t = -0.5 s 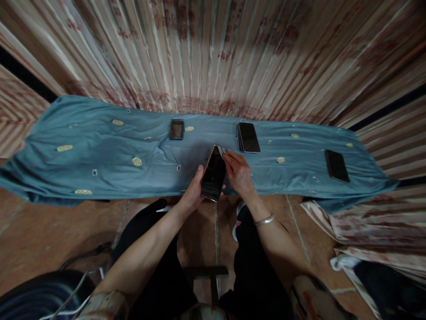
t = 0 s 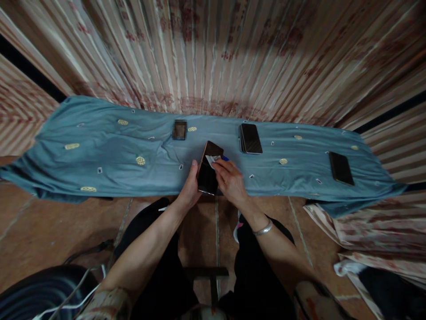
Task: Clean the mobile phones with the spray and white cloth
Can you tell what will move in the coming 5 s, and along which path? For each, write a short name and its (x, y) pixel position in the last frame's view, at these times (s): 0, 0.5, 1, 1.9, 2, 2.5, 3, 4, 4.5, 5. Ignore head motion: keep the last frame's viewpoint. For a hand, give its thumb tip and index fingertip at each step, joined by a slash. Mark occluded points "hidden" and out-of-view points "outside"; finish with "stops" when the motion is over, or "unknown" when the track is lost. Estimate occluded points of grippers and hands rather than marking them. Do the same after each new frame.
black smartphone with copper edges: (210, 168) (211, 170) (205, 163) (200, 160) (200, 160) (206, 164) (213, 170) (221, 183) stops
small white cloth: (212, 160) (207, 162) (199, 171) (204, 169) (204, 169) (211, 164) (222, 155) (227, 151) (216, 160) (215, 163)
left hand: (197, 158)/(214, 159) (200, 158)/(215, 157) (189, 154)/(207, 164) (189, 153)/(204, 156) (188, 155)/(204, 156) (195, 158)/(210, 158) (200, 164)/(217, 166) (214, 170)/(228, 182) unknown
right hand: (218, 171)/(208, 164) (212, 173)/(202, 165) (203, 185)/(191, 177) (211, 182)/(199, 175) (211, 181)/(200, 174) (217, 174)/(207, 168) (227, 166)/(219, 158) (233, 162)/(223, 152) (225, 170)/(212, 161) (221, 172)/(209, 166)

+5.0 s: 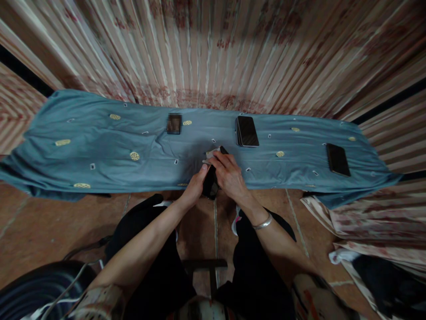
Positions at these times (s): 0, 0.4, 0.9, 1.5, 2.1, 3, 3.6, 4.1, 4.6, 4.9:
black smartphone with copper edges: (215, 178) (215, 178) (216, 177) (214, 171) (208, 166) (200, 158) (193, 154) stops
small white cloth: (210, 156) (217, 149) (219, 147) (224, 147) (222, 150) (210, 158) (203, 168) (201, 170) (196, 171) (195, 170)
right hand: (217, 166)/(205, 159) (225, 158)/(213, 149) (228, 156)/(219, 147) (229, 156)/(222, 150) (223, 159)/(217, 152) (214, 169)/(204, 160) (208, 177)/(198, 170) (204, 178)/(196, 175) (199, 180)/(190, 179) (199, 181)/(190, 178)

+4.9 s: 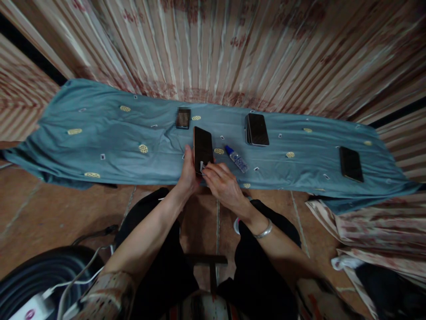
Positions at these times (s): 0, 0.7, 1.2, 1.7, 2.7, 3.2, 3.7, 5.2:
black smartphone with copper edges: (203, 151) (206, 151) (215, 157) (218, 169) (220, 165) (219, 162) (216, 159) (200, 150)
small white cloth: (202, 166) (199, 165) (208, 155) (218, 147) (233, 158) (230, 157) (225, 161) (208, 181)
left hand: (186, 143)/(210, 144) (191, 146)/(213, 149) (206, 151)/(219, 152) (213, 159)/(225, 171) (212, 157)/(224, 167) (210, 154)/(221, 163) (209, 152)/(216, 163) (190, 143)/(202, 146)
right hand: (206, 177)/(197, 174) (205, 177)/(193, 168) (213, 167)/(202, 157) (224, 155)/(215, 146) (236, 149)/(230, 144) (232, 146)/(227, 149) (226, 150)/(223, 154) (207, 170)/(202, 170)

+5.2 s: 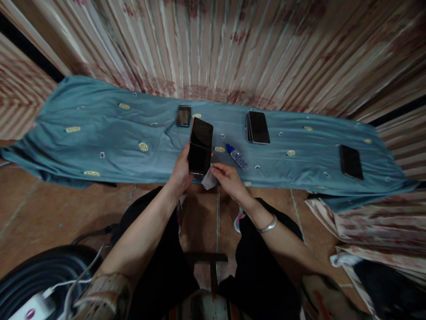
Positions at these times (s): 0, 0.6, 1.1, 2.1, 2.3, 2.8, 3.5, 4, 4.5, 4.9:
black smartphone with copper edges: (200, 148) (197, 146) (198, 148) (207, 152) (211, 155) (217, 160) (222, 167) (223, 166) (220, 161) (216, 155)
small white cloth: (209, 180) (208, 178) (208, 171) (200, 161) (205, 157) (214, 151) (231, 142) (236, 152) (234, 152) (230, 152)
left hand: (190, 141)/(202, 144) (189, 143)/(198, 143) (192, 142)/(201, 145) (194, 147)/(211, 155) (202, 148)/(215, 156) (213, 155)/(220, 155) (223, 163)/(226, 158) (222, 162)/(229, 164) (212, 157)/(221, 156) (210, 150)/(217, 151)
right hand: (208, 169)/(203, 168) (211, 174)/(205, 168) (209, 172)/(201, 168) (207, 175)/(193, 164) (211, 170)/(199, 160) (217, 161)/(208, 153) (234, 149)/(225, 140) (240, 148)/(232, 142) (238, 149)/(230, 142) (233, 151)/(225, 145)

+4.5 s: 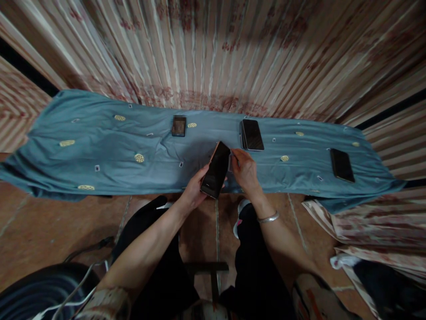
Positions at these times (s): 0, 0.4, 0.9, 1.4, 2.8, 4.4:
black smartphone with copper edges: (216, 170) (213, 164) (209, 157) (206, 154) (208, 156) (212, 158)
small white cloth: (230, 160) (226, 160) (220, 165) (216, 179) (203, 178) (207, 174)
left hand: (209, 166)/(218, 165) (206, 160)/(214, 161) (203, 154)/(209, 155) (200, 149)/(208, 150) (202, 151)/(210, 154) (202, 151)/(209, 161)
right hand: (234, 157)/(226, 150) (229, 160)/(221, 153) (223, 167)/(215, 161) (219, 175)/(210, 170) (205, 177)/(195, 172) (208, 173)/(199, 166)

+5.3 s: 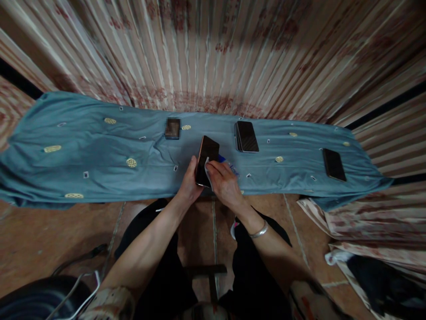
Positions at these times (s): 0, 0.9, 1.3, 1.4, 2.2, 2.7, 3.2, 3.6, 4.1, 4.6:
black smartphone with copper edges: (207, 162) (211, 166) (213, 168) (212, 168) (214, 170) (216, 175) (218, 180) (217, 180) (216, 177) (214, 174)
small white cloth: (207, 166) (199, 170) (207, 164) (207, 164) (205, 166) (213, 158) (222, 153) (223, 153) (227, 153) (227, 155)
right hand: (210, 171)/(202, 165) (205, 179)/(194, 171) (211, 171)/(201, 164) (211, 171)/(201, 165) (209, 173)/(200, 166) (217, 167)/(208, 158) (224, 160)/(217, 154) (225, 161)/(217, 154) (228, 159)/(220, 153) (228, 159)/(221, 154)

